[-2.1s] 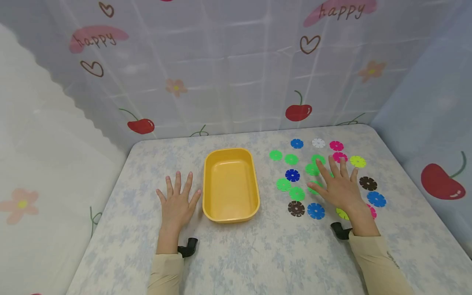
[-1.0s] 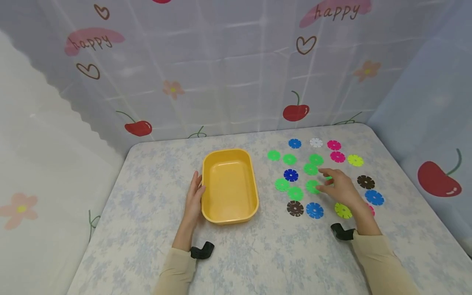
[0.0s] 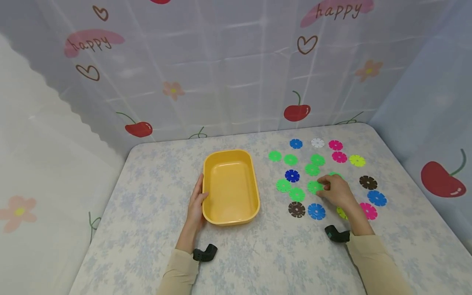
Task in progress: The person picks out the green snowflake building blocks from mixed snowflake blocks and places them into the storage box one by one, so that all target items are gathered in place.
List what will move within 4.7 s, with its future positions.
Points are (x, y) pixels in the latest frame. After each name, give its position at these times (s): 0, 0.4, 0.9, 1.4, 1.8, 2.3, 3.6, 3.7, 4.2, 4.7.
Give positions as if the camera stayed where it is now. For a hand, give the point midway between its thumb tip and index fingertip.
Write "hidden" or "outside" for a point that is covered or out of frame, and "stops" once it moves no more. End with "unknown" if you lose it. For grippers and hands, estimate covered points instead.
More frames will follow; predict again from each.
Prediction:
green snowflake block: (315, 188) (315, 187) (317, 185) (290, 166) (254, 160) (230, 166) (221, 171) stops
right hand: (319, 187) (320, 187) (322, 182) (297, 165) (262, 158) (237, 163) (228, 168) (228, 167) (235, 161) (287, 174)

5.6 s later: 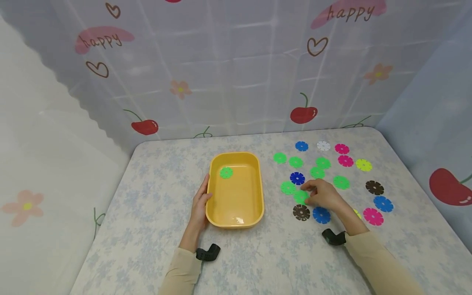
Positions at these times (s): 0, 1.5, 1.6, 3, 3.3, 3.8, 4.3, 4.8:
green snowflake block: (301, 197) (292, 176) (285, 174) (228, 182) (227, 184) stops
right hand: (304, 196) (299, 173) (293, 170) (234, 179) (233, 181) (233, 182) (232, 180) (244, 180)

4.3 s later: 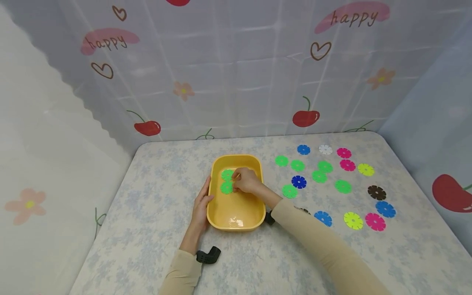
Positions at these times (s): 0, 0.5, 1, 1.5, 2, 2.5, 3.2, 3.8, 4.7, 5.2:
green snowflake block: (290, 192) (290, 192) (290, 192) (290, 192) (290, 192) (289, 191) (290, 192) (265, 177) (230, 194) (228, 199)
right hand: (234, 182) (245, 182) (291, 180) (296, 185) (294, 188) (292, 192) (295, 188) (272, 174) (237, 190) (234, 196)

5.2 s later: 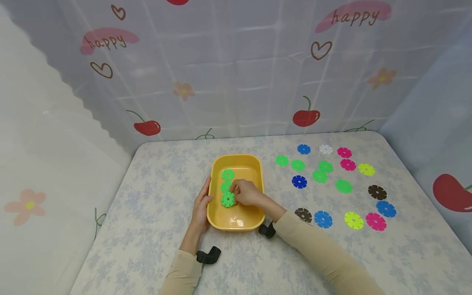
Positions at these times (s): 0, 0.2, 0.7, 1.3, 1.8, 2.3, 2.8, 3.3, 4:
right hand: (234, 196) (234, 196) (235, 196) (233, 192) (267, 187) (338, 175) (350, 180) (348, 183) (347, 184)

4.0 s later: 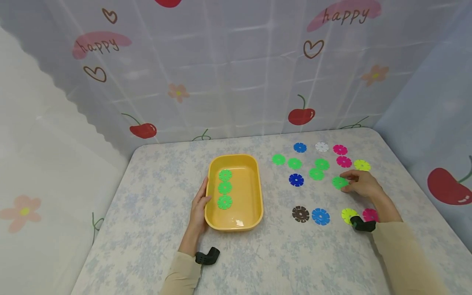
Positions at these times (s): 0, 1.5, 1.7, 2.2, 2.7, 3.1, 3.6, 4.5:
green snowflake block: (340, 183) (290, 176) (270, 179) (232, 194) (225, 213) (225, 216) stops
right hand: (343, 182) (297, 174) (277, 177) (241, 192) (233, 209) (233, 212) (232, 214) (233, 206)

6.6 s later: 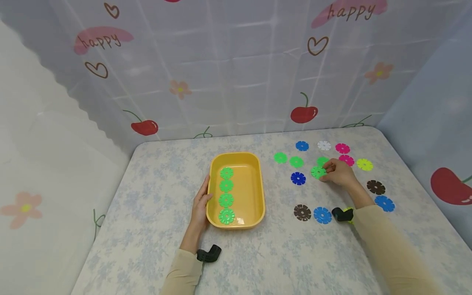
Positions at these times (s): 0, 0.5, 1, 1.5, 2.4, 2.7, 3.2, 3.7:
green snowflake block: (318, 172) (321, 171) (299, 169) (256, 180) (239, 206) (240, 210) (242, 213) (243, 216)
right hand: (324, 173) (328, 169) (305, 166) (263, 174) (242, 199) (244, 203) (245, 206) (245, 207)

